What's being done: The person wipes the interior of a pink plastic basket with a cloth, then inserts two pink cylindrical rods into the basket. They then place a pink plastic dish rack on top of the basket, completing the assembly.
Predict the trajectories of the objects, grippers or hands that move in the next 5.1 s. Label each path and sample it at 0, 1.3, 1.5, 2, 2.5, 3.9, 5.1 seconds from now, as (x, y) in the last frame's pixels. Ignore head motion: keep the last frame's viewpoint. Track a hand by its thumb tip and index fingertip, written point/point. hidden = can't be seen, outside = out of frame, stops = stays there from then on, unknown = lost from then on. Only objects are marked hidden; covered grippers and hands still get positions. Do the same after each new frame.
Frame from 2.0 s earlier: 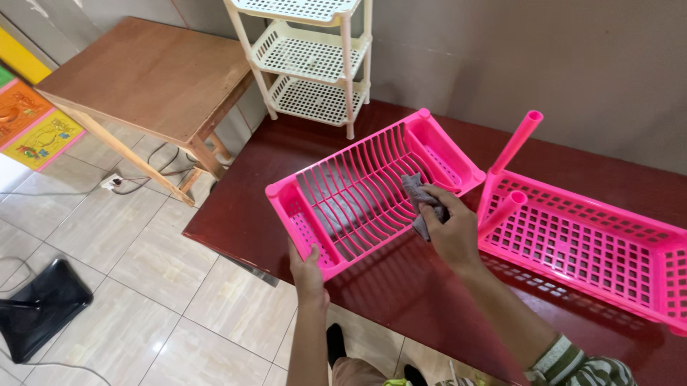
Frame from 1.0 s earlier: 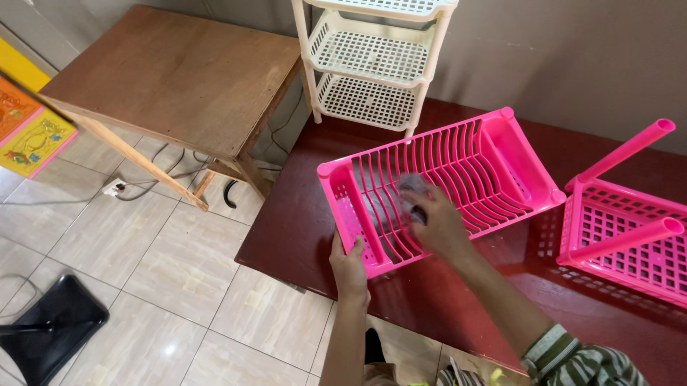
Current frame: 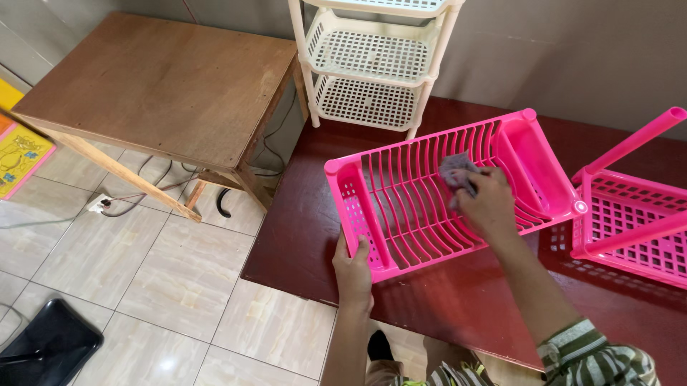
pink slatted dish rack: (451, 195) (450, 198) (451, 198) (433, 194) (434, 194) (416, 192) (435, 171)
grey cloth: (458, 175) (408, 193) (413, 186) (383, 215) (409, 216) (432, 218) (440, 147)
left hand: (363, 236)/(357, 218) (370, 241)/(361, 219) (370, 241)/(362, 219) (359, 239)/(351, 218) (356, 237)/(347, 216) (345, 235)/(338, 216) (363, 207)/(355, 189)
right hand: (458, 190)/(459, 170) (410, 217)/(403, 199) (426, 205)/(417, 192) (398, 240)/(391, 227) (419, 236)/(415, 230) (438, 242)/(429, 225) (440, 171)/(433, 150)

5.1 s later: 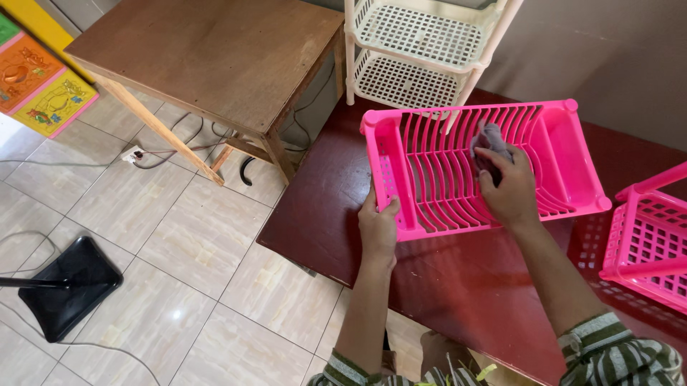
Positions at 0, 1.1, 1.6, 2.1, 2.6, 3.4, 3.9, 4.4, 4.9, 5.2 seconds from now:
pink slatted dish rack: (480, 169) (491, 186) (510, 187) (515, 183) (510, 195) (494, 192) (501, 186) (483, 179) (485, 177) (491, 180)
grey cloth: (488, 146) (487, 163) (532, 148) (451, 133) (557, 133) (533, 144) (513, 156) (424, 194) (524, 173) (430, 200)
left hand: (396, 196)/(390, 176) (406, 213)/(401, 192) (410, 212)/(408, 189) (415, 214)/(412, 192) (416, 218)/(411, 192) (404, 219)/(398, 193) (398, 216)/(394, 192) (393, 211)/(380, 185) (391, 209)/(383, 187) (399, 211)/(387, 186)
right hand: (483, 171)/(480, 147) (488, 176)/(495, 156) (536, 163)/(535, 141) (456, 160)/(457, 124) (548, 147)/(555, 115) (522, 160)/(547, 126) (511, 176)/(508, 154) (440, 220)/(425, 192) (525, 190)/(518, 162) (439, 227)/(428, 205)

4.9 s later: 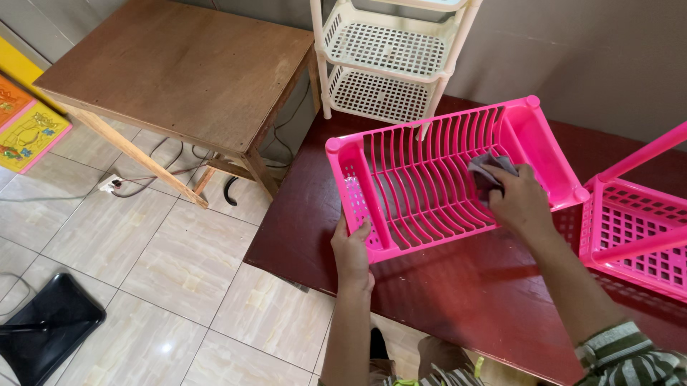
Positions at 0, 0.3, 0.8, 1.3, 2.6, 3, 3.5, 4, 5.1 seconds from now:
pink slatted dish rack: (452, 179) (458, 182) (447, 179) (435, 172) (427, 167) (428, 173) (414, 174) (413, 176) (442, 165)
grey cloth: (489, 173) (405, 205) (477, 180) (498, 186) (429, 207) (479, 199) (524, 187) (519, 191) (497, 251)
left hand: (367, 218)/(359, 197) (375, 219)/(362, 196) (364, 219)/(353, 197) (359, 217)/(349, 197) (355, 220)/(346, 202) (358, 218)/(349, 200) (343, 218)/(335, 199) (342, 217)/(336, 199) (345, 216)/(340, 194)
right hand: (492, 189)/(482, 163) (416, 231)/(403, 211) (482, 195)/(476, 176) (499, 200)/(493, 181) (440, 230)/(426, 209) (482, 219)/(472, 192) (523, 206)/(517, 173) (522, 216)/(515, 186) (536, 206)/(530, 200)

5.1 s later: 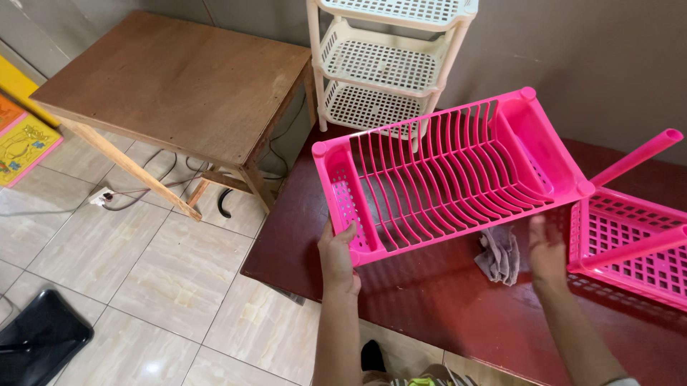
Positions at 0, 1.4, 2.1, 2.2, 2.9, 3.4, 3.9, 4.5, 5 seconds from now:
pink slatted dish rack: (445, 176) outside outside outside outside outside outside outside outside
left hand: (352, 223)/(347, 203) outside outside outside outside outside/(678, 203) (673, 242)/(649, 251) (673, 248)/(660, 246) outside/(655, 239)
right hand: (536, 218)/(531, 212) outside outside outside outside outside outside outside outside

